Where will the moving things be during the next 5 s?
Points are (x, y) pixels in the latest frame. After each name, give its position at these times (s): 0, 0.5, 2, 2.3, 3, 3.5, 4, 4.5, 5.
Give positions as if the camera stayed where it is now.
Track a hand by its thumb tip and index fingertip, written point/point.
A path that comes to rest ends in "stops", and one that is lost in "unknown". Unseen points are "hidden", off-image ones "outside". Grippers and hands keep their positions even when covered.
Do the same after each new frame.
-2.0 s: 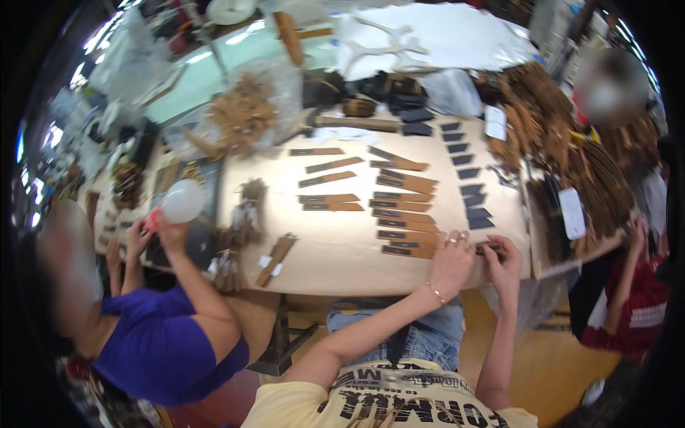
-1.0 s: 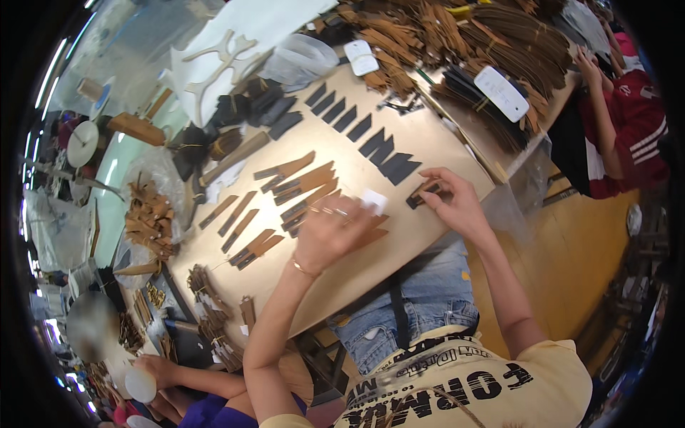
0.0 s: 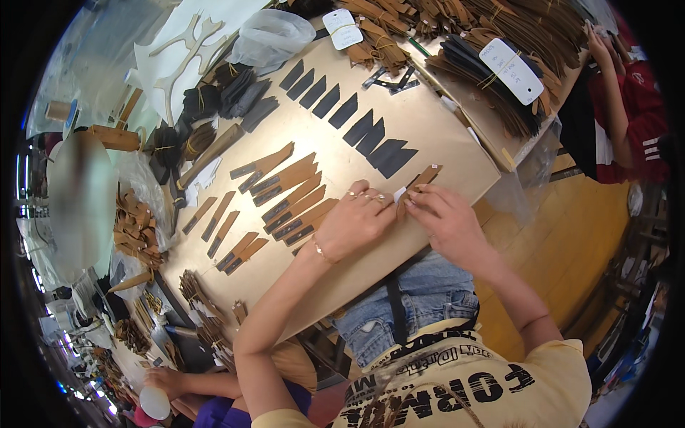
brown leather strip with dark end: (418, 186) (399, 196) hidden hidden (248, 325) stops
brown leather strip with dark end: (247, 255) (247, 255) (250, 249) (249, 254) (350, 236) (319, 265) (352, 253) (253, 285) (248, 286)
black angled leather piece: (398, 162) (398, 162) (398, 162) (397, 162) (421, 192) (407, 175) stops
small white paper slip: (400, 195) (398, 195) hidden hidden (254, 332) stops
left hand: (381, 216)/(396, 204) (402, 277)/(401, 264) (257, 256)/(251, 248) (245, 259)/(242, 253) (338, 243)/(345, 232) (319, 277)/(320, 261) (354, 269)/(353, 242) (252, 297)/(246, 282) (330, 279)/(324, 260)
right hand: (428, 220)/(410, 201) (429, 181)/(428, 164) (417, 189)/(414, 168) (396, 198)/(397, 173) (422, 223)/(421, 201) (397, 208)/(404, 176) (371, 143)/(366, 124) (393, 243)/(382, 233) (382, 246)/(368, 241)

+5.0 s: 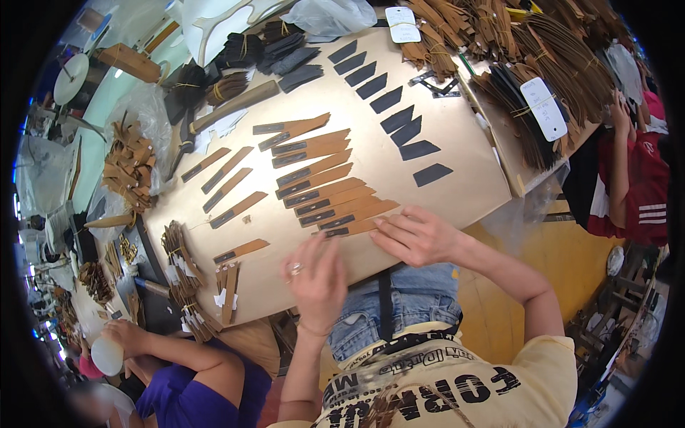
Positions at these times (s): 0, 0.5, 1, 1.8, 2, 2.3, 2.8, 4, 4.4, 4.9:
brown leather strip with dark end: (241, 251) (241, 251) (235, 233) (380, 112) (379, 112) (380, 110) (381, 108) (386, 107) stops
left hand: (329, 261)/(330, 240) (325, 253)/(318, 236) (235, 240)/(235, 228) (361, 120)/(360, 117) (364, 123)/(363, 125) (364, 122)/(362, 121) (366, 122)/(363, 122) (364, 134)/(372, 122) (362, 133)/(369, 124) (365, 131)/(368, 127)
right hand: (390, 238)/(378, 230) (396, 241)/(387, 234) (422, 148)/(419, 131) (395, 106)/(394, 104) (394, 107)/(396, 103) (394, 103)/(395, 99) (395, 103)/(400, 97) (403, 103)/(409, 88) (400, 103)/(408, 81) (416, 101)/(412, 88)

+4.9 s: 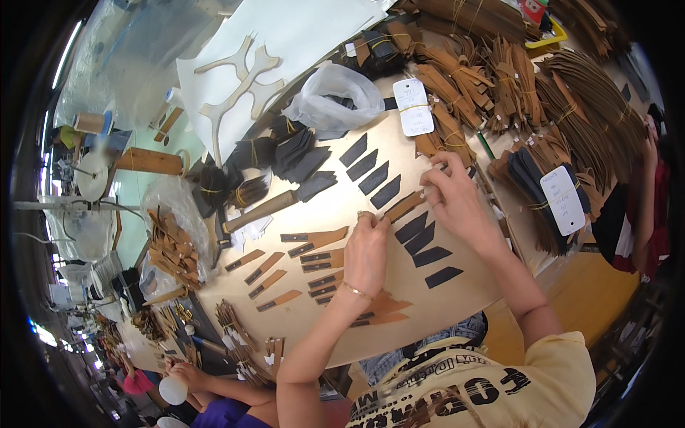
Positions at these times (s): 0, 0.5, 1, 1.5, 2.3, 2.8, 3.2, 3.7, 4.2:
small white paper slip: hidden hidden hidden hidden (325, 225) (392, 218) (393, 213) hidden hidden
left hand: (383, 228)/(386, 220) (378, 215)/(380, 201) (396, 220)/(397, 208) (354, 220)/(348, 212) (314, 236)/(317, 226) (373, 226)/(383, 214) (372, 220)/(387, 209) (371, 230)/(385, 212) (394, 211)/(390, 188)
right hand: (431, 194)/(427, 182) (394, 227)/(389, 201) (406, 195)/(404, 187) (410, 186)/(409, 179) (403, 192)/(401, 185) (405, 191)/(400, 185) (404, 209)/(398, 194) (405, 225)/(398, 210) (421, 191)/(426, 184)

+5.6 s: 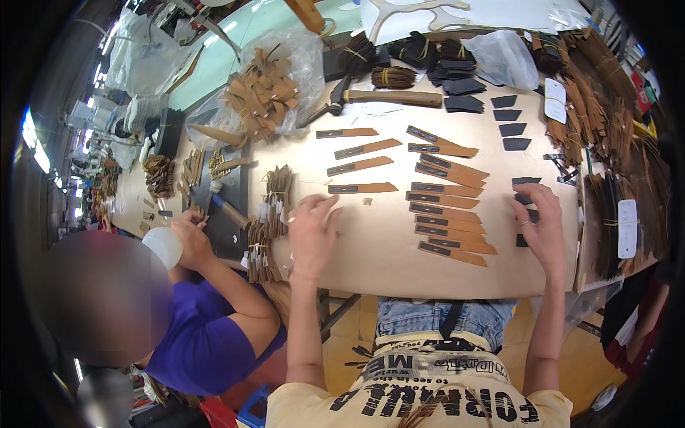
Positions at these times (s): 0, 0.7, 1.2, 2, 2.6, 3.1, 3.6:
brown leather strip with dark end: (362, 188) (509, 194) (520, 144) (521, 128) stops
left hand: (335, 214)/(333, 201) (475, 198)/(479, 190) (491, 149)/(486, 147) (491, 153)/(489, 152) (489, 154)/(493, 151) (486, 157)/(499, 151) (485, 159)/(498, 155)
right hand: (518, 205)/(520, 190) (500, 196)/(500, 179) (521, 151)/(521, 145) (520, 149)/(526, 133) (519, 151)/(526, 134) (518, 151)/(525, 133) (527, 151)/(532, 128)

